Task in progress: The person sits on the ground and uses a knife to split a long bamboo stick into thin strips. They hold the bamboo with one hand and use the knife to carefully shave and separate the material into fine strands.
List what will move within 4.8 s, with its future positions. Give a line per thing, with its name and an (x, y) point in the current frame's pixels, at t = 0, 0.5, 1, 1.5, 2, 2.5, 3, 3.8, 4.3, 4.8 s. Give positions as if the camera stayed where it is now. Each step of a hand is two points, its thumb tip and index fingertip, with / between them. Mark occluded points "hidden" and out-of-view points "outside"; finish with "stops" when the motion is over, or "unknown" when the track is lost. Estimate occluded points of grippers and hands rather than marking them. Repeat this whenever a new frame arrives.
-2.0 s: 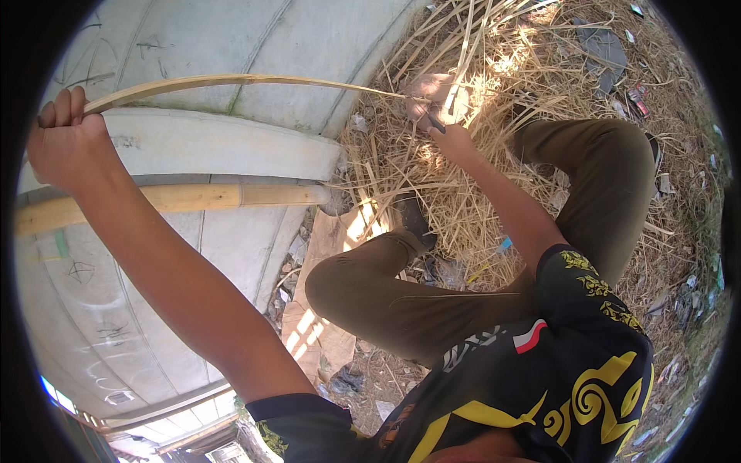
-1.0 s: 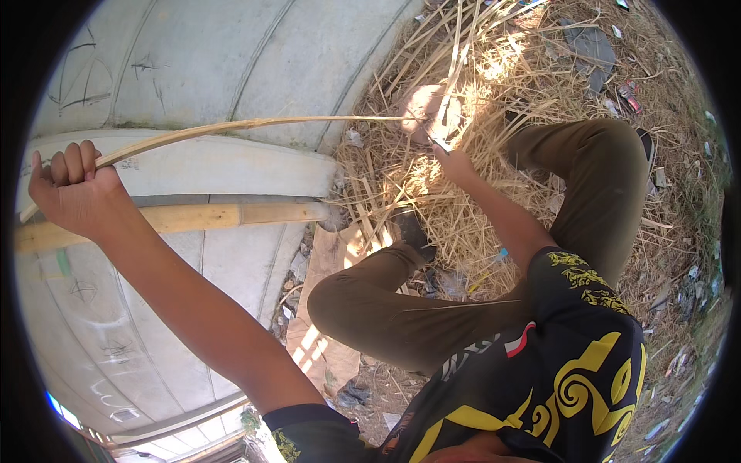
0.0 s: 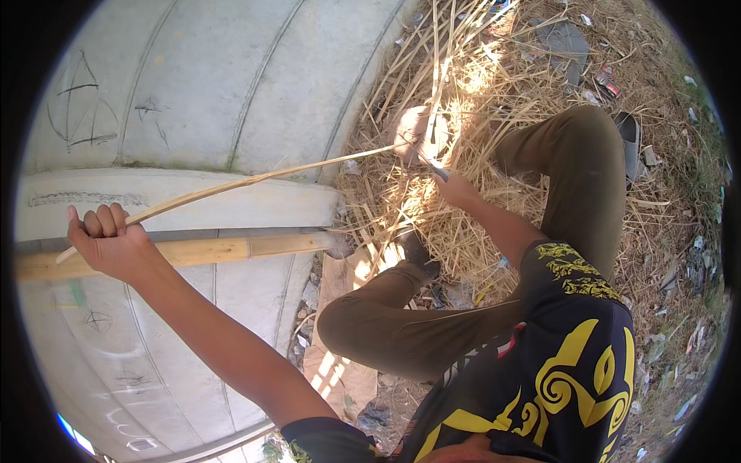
long bamboo strip: (241, 182) (243, 189) (219, 206) (217, 249) (200, 259) (240, 274) (242, 232) (238, 154) (218, 180) (188, 226)
machete with wooden handle: (437, 169) (434, 166) (457, 186) (457, 186) (457, 186) (457, 186) (457, 186) (438, 168) (437, 167) (464, 172)
short thin dark stick: hidden hidden (374, 154) (383, 154) (431, 140) (410, 102) (429, 120) hidden hidden hidden
left hand: (74, 202)/(88, 232) (81, 226)/(96, 257) (55, 280)/(76, 306) unknown
right hand: (426, 170)/(437, 182) (436, 175)/(451, 191) (395, 177)/(409, 192) (399, 169)/(413, 189) (428, 155)/(440, 161) (416, 123)/(424, 145) (426, 132)/(439, 153) (431, 175)/(441, 186) (442, 176)/(455, 182) (510, 248)/(505, 241)

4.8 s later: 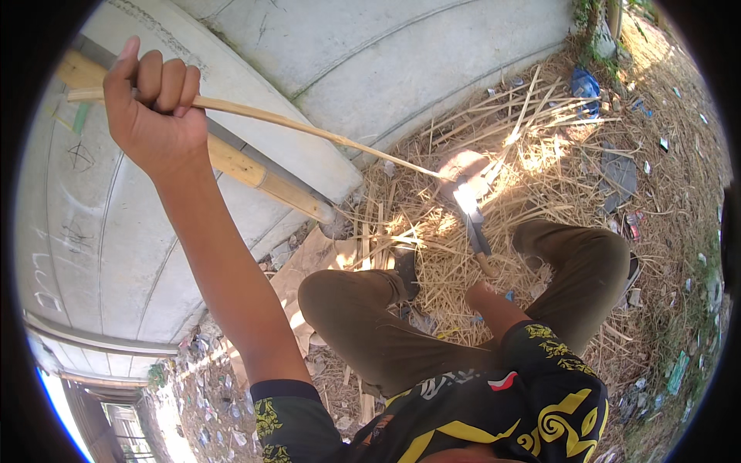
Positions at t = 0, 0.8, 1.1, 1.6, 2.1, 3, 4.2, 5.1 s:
long bamboo strip: (284, 122) (317, 343) (312, 356) (338, 359) (391, 323) (399, 235) (391, 218) (386, 216)
machete with wooden handle: (475, 229) (465, 230) (461, 215) (467, 250) stops
blue utility knife: hidden hidden hidden (476, 256) (424, 244) (438, 219) (437, 203) (426, 210)
left hand: (128, 56)/(124, 110) (227, 417)/(249, 416) (239, 443)/(263, 434) (288, 451)/(313, 427) (372, 460)/(376, 415) (374, 316)/(394, 288) (414, 233)/(408, 235) (414, 233)/(401, 237)
right hand: (479, 312)/(477, 304) (470, 297)/(468, 294) (473, 253)/(474, 250) (442, 196)/(435, 210) (413, 189)/(426, 196) (433, 151)/(444, 161) (439, 155)/(419, 159) (427, 170)/(423, 167)

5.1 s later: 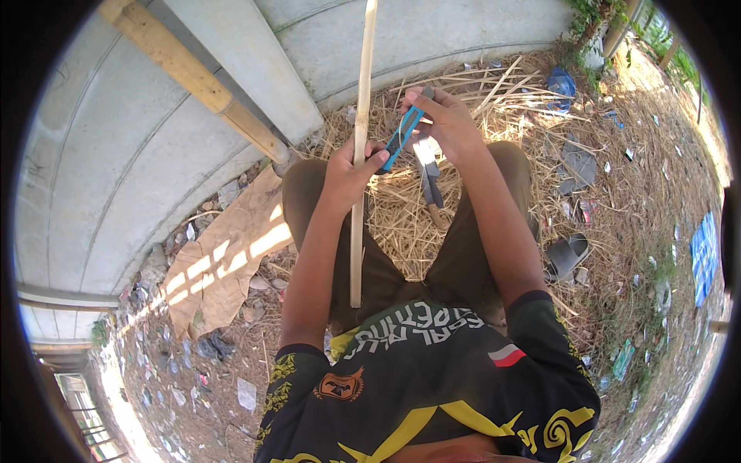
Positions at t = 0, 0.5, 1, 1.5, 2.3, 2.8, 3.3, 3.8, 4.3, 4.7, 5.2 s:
long bamboo strip: (361, 133) (356, 130) (356, 136) (357, 135) (363, 136) (380, 138) (382, 136) (381, 138) (378, 137) (382, 137) (386, 140)
blue utility knife: (402, 133) (396, 129) (397, 129) (404, 127) (412, 124) (421, 127) (426, 123) (426, 121) stops
left hand: (385, 154)/(371, 156) (382, 152)/(367, 155) (382, 153)/(368, 155) (392, 153)/(375, 153) (392, 160)/(375, 160) (403, 166)/(386, 170) (401, 170)/(385, 172) (398, 171)/(382, 173) (398, 170)/(380, 172) (399, 173)/(380, 173) (386, 153)/(384, 175)
right hand: (412, 95)/(407, 94) (405, 99)/(405, 103) (396, 106)/(393, 115) (400, 100)/(392, 116) (419, 88)/(398, 102) (390, 117)/(392, 128) (396, 120)/(402, 129) (400, 123)/(404, 127) (393, 128)/(396, 131) (402, 121)/(404, 125) (407, 119)/(413, 95)

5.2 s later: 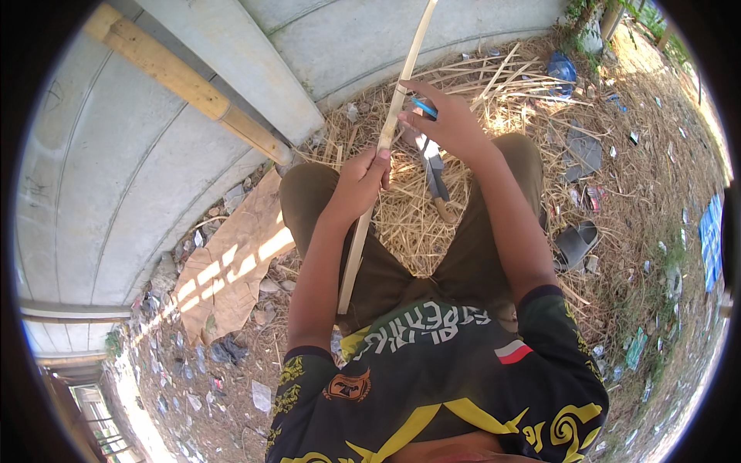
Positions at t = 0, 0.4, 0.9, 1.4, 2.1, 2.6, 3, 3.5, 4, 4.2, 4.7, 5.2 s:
long bamboo strip: (387, 137) (390, 138) (394, 140) (395, 144) (397, 146) (383, 147) (378, 142) (415, 140) (391, 137) (386, 137) (387, 140) (402, 180)
blue utility knife: (427, 110) (419, 112) (455, 94) (417, 124) (437, 98) (421, 144) (419, 125) (489, 63) (443, 91) (422, 115) (425, 111) (477, 85)
left hand: (387, 150)/(386, 172) (393, 155)/(388, 177) (394, 159)/(385, 177) (396, 162)/(385, 177) (398, 163)/(386, 179) (385, 162)/(377, 176) (382, 156)/(379, 174) (403, 176)/(394, 193) (394, 154)/(395, 171) (393, 144)/(387, 157) (392, 150)/(383, 162) (388, 228)/(377, 235)
right hand: (406, 114)/(411, 89) (401, 111)/(407, 106) (433, 99)/(432, 78) (407, 131)/(400, 121) (422, 99)/(424, 94) (407, 143)/(413, 140) (408, 126)/(411, 126) (476, 64)/(475, 62) (434, 93)/(435, 93) (414, 118)/(416, 119) (415, 116)/(417, 117) (462, 83)/(462, 84)

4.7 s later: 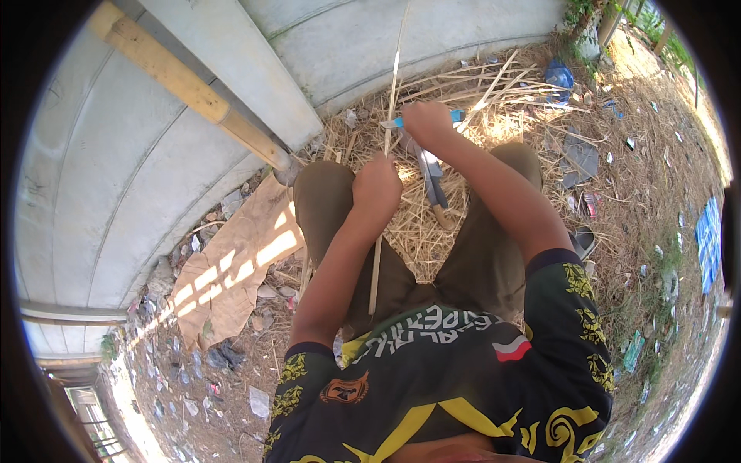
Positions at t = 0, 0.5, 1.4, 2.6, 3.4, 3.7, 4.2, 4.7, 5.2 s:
long bamboo strip: (387, 148) (402, 188) (387, 154) (359, 132) (354, 143) (371, 174) (382, 200) (382, 161) (390, 149)
blue utility knife: (424, 119) (475, 93) (424, 120) (398, 119) (400, 97) (444, 78) (463, 72) (511, 88) (427, 131)
left hand: (392, 158)/(383, 170) (389, 236)/(377, 243) (391, 173)/(381, 189) (360, 153)/(352, 170) (360, 165)/(354, 183) (353, 230)/(345, 243) (341, 337)/(333, 345) (360, 285)/(351, 292) (392, 165)/(384, 176)
right hand: (415, 124)/(416, 125) (461, 91)/(461, 92) (413, 123)/(413, 122) (382, 121)/(385, 121) (390, 96)/(390, 95) (425, 74)/(427, 74) (454, 66)/(457, 67) (492, 89)/(497, 95) (416, 134)/(417, 133)

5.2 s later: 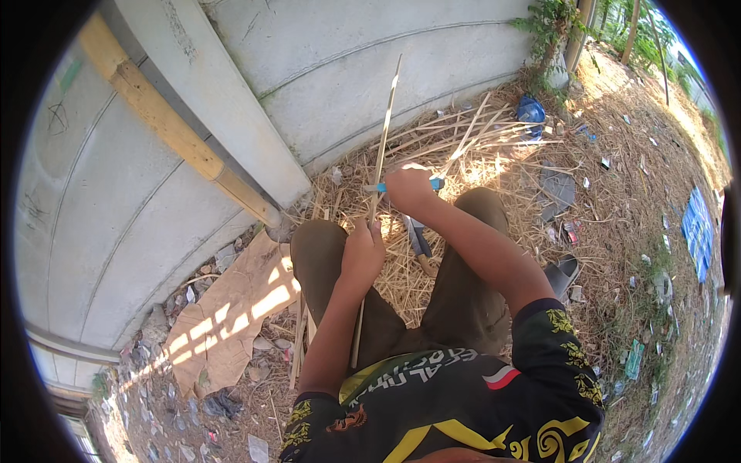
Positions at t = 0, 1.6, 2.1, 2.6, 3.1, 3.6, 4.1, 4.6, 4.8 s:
long bamboo strip: (374, 206) (364, 283) (370, 281) (356, 277) (370, 221) (375, 245) (400, 289) (353, 257) (352, 238)
blue utility knife: (408, 186) (432, 159) (459, 145) (452, 134) (408, 181) (426, 154) (470, 133) (394, 203) (389, 218)
left hand: (376, 221)/(370, 232) (346, 371)/(338, 368) (338, 396)/(330, 395) (344, 370)/(345, 377) (368, 246)/(369, 263) (369, 294)/(364, 305) (340, 413)/(329, 415) (349, 308)/(355, 319) (350, 269)/(359, 292)
right hand: (398, 190)/(398, 189) (421, 155)/(420, 155) (450, 144)/(450, 141) (438, 140)/(445, 142) (395, 179)/(399, 178) (417, 153)/(417, 152) (454, 132)/(458, 132) (384, 201)/(390, 199) (372, 217)/(377, 214)

